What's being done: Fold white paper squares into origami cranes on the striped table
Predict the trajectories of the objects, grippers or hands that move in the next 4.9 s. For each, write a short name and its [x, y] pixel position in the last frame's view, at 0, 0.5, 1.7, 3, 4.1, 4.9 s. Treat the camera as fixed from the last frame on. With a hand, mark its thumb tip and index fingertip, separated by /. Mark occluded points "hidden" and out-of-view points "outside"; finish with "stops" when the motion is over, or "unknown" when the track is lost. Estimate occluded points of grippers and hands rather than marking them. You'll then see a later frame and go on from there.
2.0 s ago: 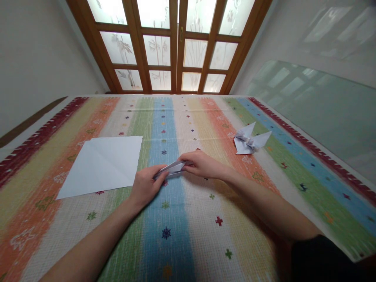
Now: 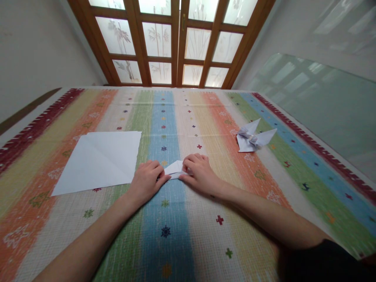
left hand: [169, 175]/[161, 180] [170, 174]/[159, 179] [181, 206]/[176, 176] [179, 204]/[170, 176] [179, 201]/[170, 176] [181, 200]/[172, 176]
right hand: [178, 176]/[184, 174] [179, 171]/[184, 174] [179, 172]/[185, 173] [176, 167]/[174, 163] [178, 166]/[178, 167] [180, 174]/[181, 177]

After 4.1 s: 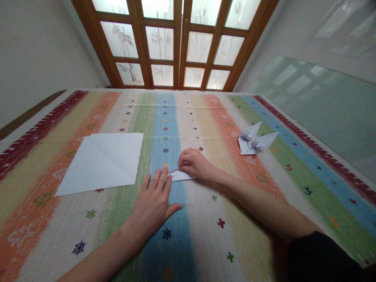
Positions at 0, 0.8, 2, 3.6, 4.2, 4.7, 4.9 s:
partly folded white paper crane: [177, 175] [176, 176] [172, 177] [177, 176] [177, 176] [185, 175] [183, 176]
left hand: [180, 203]/[171, 178] [182, 203]/[174, 178] [180, 204]/[169, 178] [176, 207]/[173, 181] [177, 208]/[174, 183] [177, 196]/[179, 189] [175, 184]/[179, 178]
right hand: [180, 168]/[180, 169] [182, 176]/[182, 179] [180, 178]/[180, 178] [196, 174]/[186, 173] [190, 206]/[181, 178] unknown

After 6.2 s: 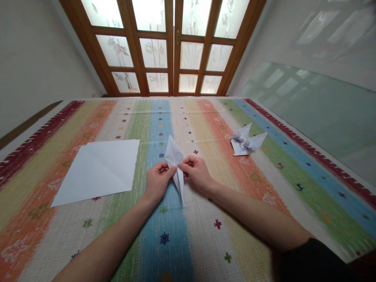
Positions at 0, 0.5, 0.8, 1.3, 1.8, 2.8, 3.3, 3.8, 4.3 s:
partly folded white paper crane: [176, 165] [176, 166] [174, 167] [177, 168] [177, 169] [179, 174] [176, 169] stops
left hand: [177, 166]/[173, 169] [175, 166]/[172, 173] [172, 165]/[163, 165] [174, 169]/[167, 162] [175, 170]/[169, 161] [178, 172]/[174, 168] [174, 169]/[168, 165] [170, 169]/[171, 171] [179, 172]/[171, 171]
right hand: [176, 164]/[182, 167] [177, 168]/[183, 170] [183, 162]/[181, 166] [180, 167]/[182, 158] [180, 168]/[182, 157] [186, 159]/[184, 152] [182, 169]/[182, 158] [180, 173]/[179, 162] [181, 171]/[177, 165]

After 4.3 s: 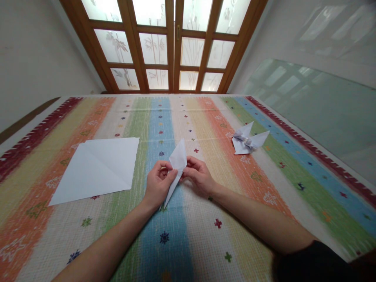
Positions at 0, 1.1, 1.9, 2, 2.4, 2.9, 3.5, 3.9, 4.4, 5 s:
partly folded white paper crane: [177, 167] [183, 164] [185, 177] [185, 176] [185, 178] [185, 179] [182, 180] [175, 178] [167, 170] [173, 166]
left hand: [179, 171]/[171, 170] [180, 172]/[178, 171] [174, 176]/[178, 175] [174, 176]/[178, 176] [175, 177]/[179, 177] [175, 178]/[176, 175] [176, 176]/[176, 176] [176, 179]/[177, 175] [174, 173]/[174, 165] [178, 169]/[169, 164]
right hand: [182, 170]/[177, 164] [177, 171]/[180, 163] [185, 181]/[188, 176] [185, 181]/[189, 175] [187, 183]/[184, 179] [185, 183]/[182, 173] [184, 182]/[181, 176] [185, 182]/[182, 183] [183, 174]/[180, 171] [179, 168]/[184, 161]

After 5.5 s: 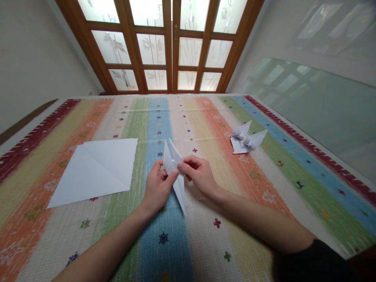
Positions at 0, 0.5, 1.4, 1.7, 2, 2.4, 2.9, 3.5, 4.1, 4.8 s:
partly folded white paper crane: [175, 172] [177, 175] [183, 180] [184, 182] [182, 181] [180, 184] [174, 182] [175, 175] stops
left hand: [181, 170]/[172, 165] [182, 172]/[180, 174] [187, 177]/[185, 186] [187, 179]/[184, 188] [184, 176]/[182, 187] [178, 171]/[175, 187] [172, 167]/[173, 180] [166, 168]/[168, 160] [172, 182]/[176, 179] [173, 170]/[170, 176]
right hand: [178, 165]/[179, 168] [178, 163]/[182, 168] [186, 154]/[187, 166] [190, 152]/[185, 160] [183, 159]/[179, 158] [178, 165]/[179, 169] [173, 169]/[181, 177] [177, 173]/[177, 159] [183, 180]/[178, 178] [178, 168]/[180, 172]

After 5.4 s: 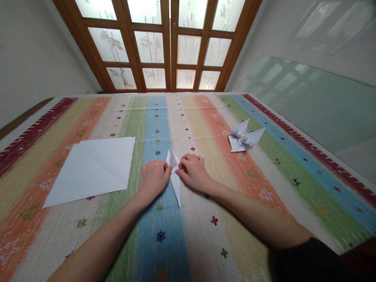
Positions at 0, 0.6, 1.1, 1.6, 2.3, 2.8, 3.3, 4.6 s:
partly folded white paper crane: [175, 174] [176, 174] [175, 173] [175, 167] [172, 176] [170, 167] [172, 166] [166, 156]
left hand: [170, 166]/[167, 174] [173, 169]/[176, 164] [172, 172]/[174, 162] [170, 165]/[171, 163] [167, 168]/[165, 166] [170, 177]/[167, 180] [169, 171]/[164, 177] [163, 165]/[166, 158]
right hand: [176, 170]/[180, 171] [177, 167]/[181, 170] [180, 166]/[180, 151] [174, 169]/[169, 162] [176, 178]/[171, 180] [173, 173]/[176, 177] [174, 171]/[179, 176] [180, 163]/[184, 161]

